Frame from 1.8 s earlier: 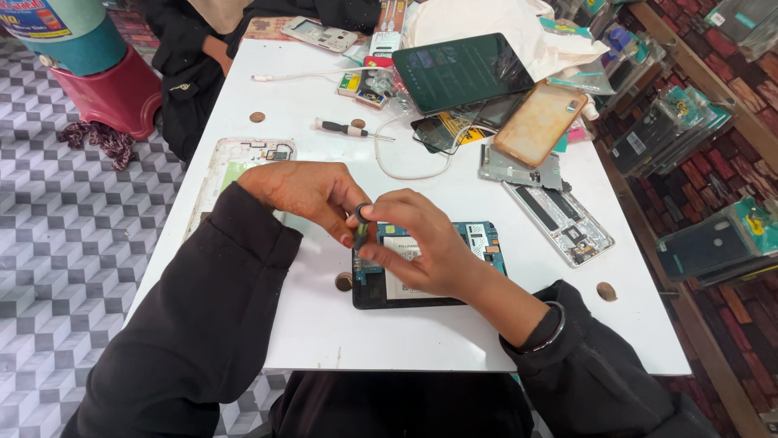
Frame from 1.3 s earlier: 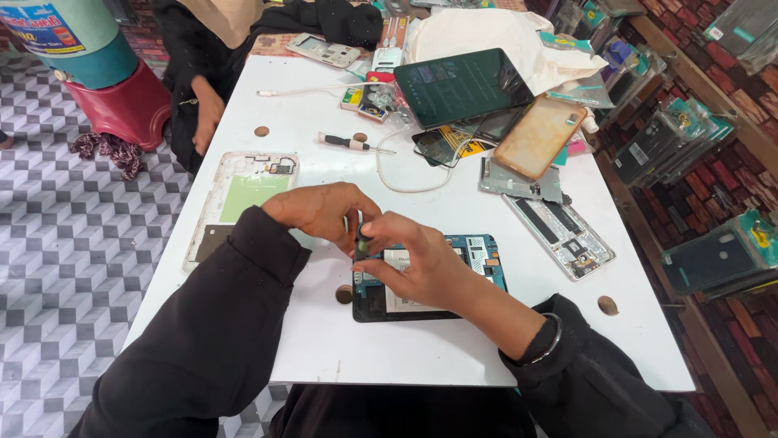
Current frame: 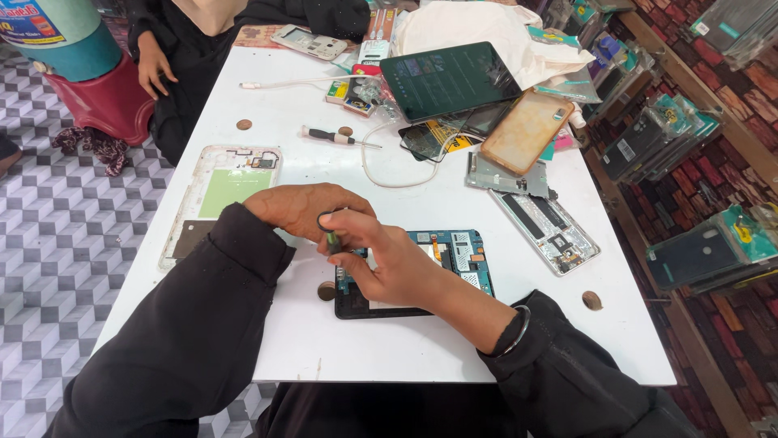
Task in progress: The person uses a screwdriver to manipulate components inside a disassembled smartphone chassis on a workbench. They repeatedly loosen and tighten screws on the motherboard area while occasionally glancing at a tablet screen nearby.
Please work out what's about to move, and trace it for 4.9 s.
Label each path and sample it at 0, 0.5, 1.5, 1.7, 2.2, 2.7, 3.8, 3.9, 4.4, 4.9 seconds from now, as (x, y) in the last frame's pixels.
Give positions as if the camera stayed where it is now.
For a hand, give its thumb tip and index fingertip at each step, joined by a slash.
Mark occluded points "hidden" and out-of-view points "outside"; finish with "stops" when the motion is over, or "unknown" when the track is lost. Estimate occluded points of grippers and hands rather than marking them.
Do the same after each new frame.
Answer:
green and black precision screwdriver: (333, 240) (334, 232) (391, 198) (388, 205) (383, 204) (385, 204) (421, 183) (423, 182) (422, 183) (415, 174)
left hand: (325, 255)/(365, 230) (334, 264)/(360, 235) (336, 259)/(362, 225) (314, 196)/(324, 179) (288, 178)/(296, 177) (282, 188)/(281, 181) (385, 177)/(374, 154) (386, 174)/(374, 155) (383, 181)/(370, 165) (381, 175)/(372, 164)
right hand: (335, 259)/(327, 219) (337, 257)/(331, 205) (402, 295)/(369, 185) (401, 302)/(365, 199) (389, 300)/(359, 198) (389, 297)/(358, 200) (383, 180)/(396, 169) (384, 179)/(398, 167) (388, 180)/(399, 170) (397, 170)/(403, 161)

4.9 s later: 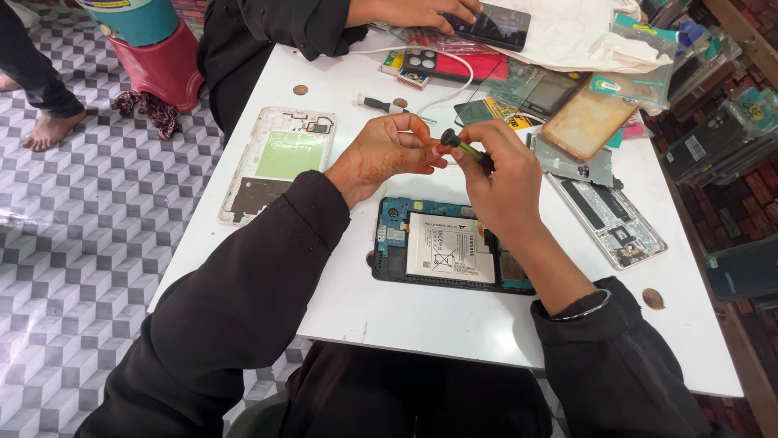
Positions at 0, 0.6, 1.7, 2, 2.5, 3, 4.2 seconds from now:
green and black precision screwdriver: (474, 153) (477, 148) (477, 150) (475, 152) (478, 147) (421, 206) (382, 231)
left hand: (436, 154)/(427, 142) (431, 158)/(427, 141) (441, 156)/(424, 140) (441, 155)/(422, 140) (440, 146)/(411, 139) (376, 214)/(371, 184) (368, 220)/(373, 194)
right hand: (456, 148)/(463, 139) (456, 147)/(461, 142) (446, 156)/(445, 153) (446, 156)/(443, 155) (452, 148)/(446, 149) (402, 219)/(397, 207) (381, 242)/(377, 230)

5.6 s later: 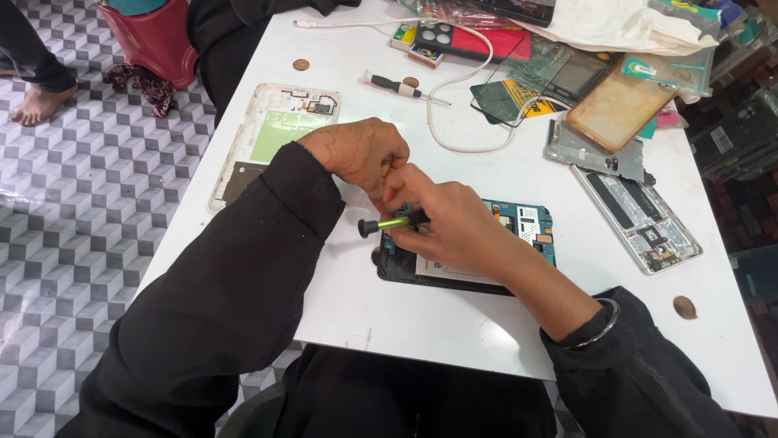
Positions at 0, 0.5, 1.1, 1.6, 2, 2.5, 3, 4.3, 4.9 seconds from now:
green and black precision screwdriver: (401, 221) (398, 230) (399, 233) (387, 246) (393, 240) (396, 225) (394, 235) (411, 206) (417, 200)
left hand: (376, 209)/(383, 180) (375, 211)/(382, 183) (375, 216)/(382, 187) (372, 212)/(380, 186) (375, 220)/(380, 186) (373, 215)/(378, 187) (376, 216)/(382, 188) (372, 229)/(378, 208) (377, 238)/(378, 210)
right hand: (391, 234)/(392, 196) (395, 245)/(386, 202) (397, 241)/(388, 205) (395, 245)/(382, 228) (404, 240)/(384, 222) (407, 232)/(384, 205) (409, 238)/(383, 211) (409, 220)/(396, 207) (410, 212)/(403, 200)

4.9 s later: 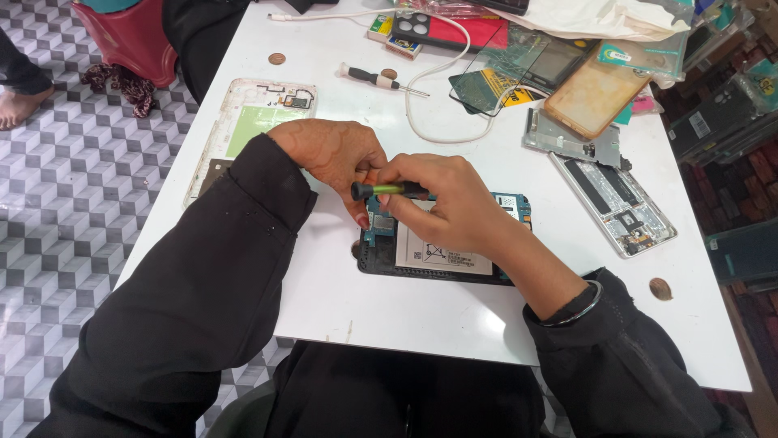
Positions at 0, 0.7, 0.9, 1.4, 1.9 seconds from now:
green and black precision screwdriver: (395, 189) (445, 133) (448, 132) (441, 112) (437, 147)
right hand: (388, 201)/(381, 189) (440, 131)/(425, 132) (419, 139)/(428, 122) (442, 124)/(438, 129) (444, 156)/(444, 146)

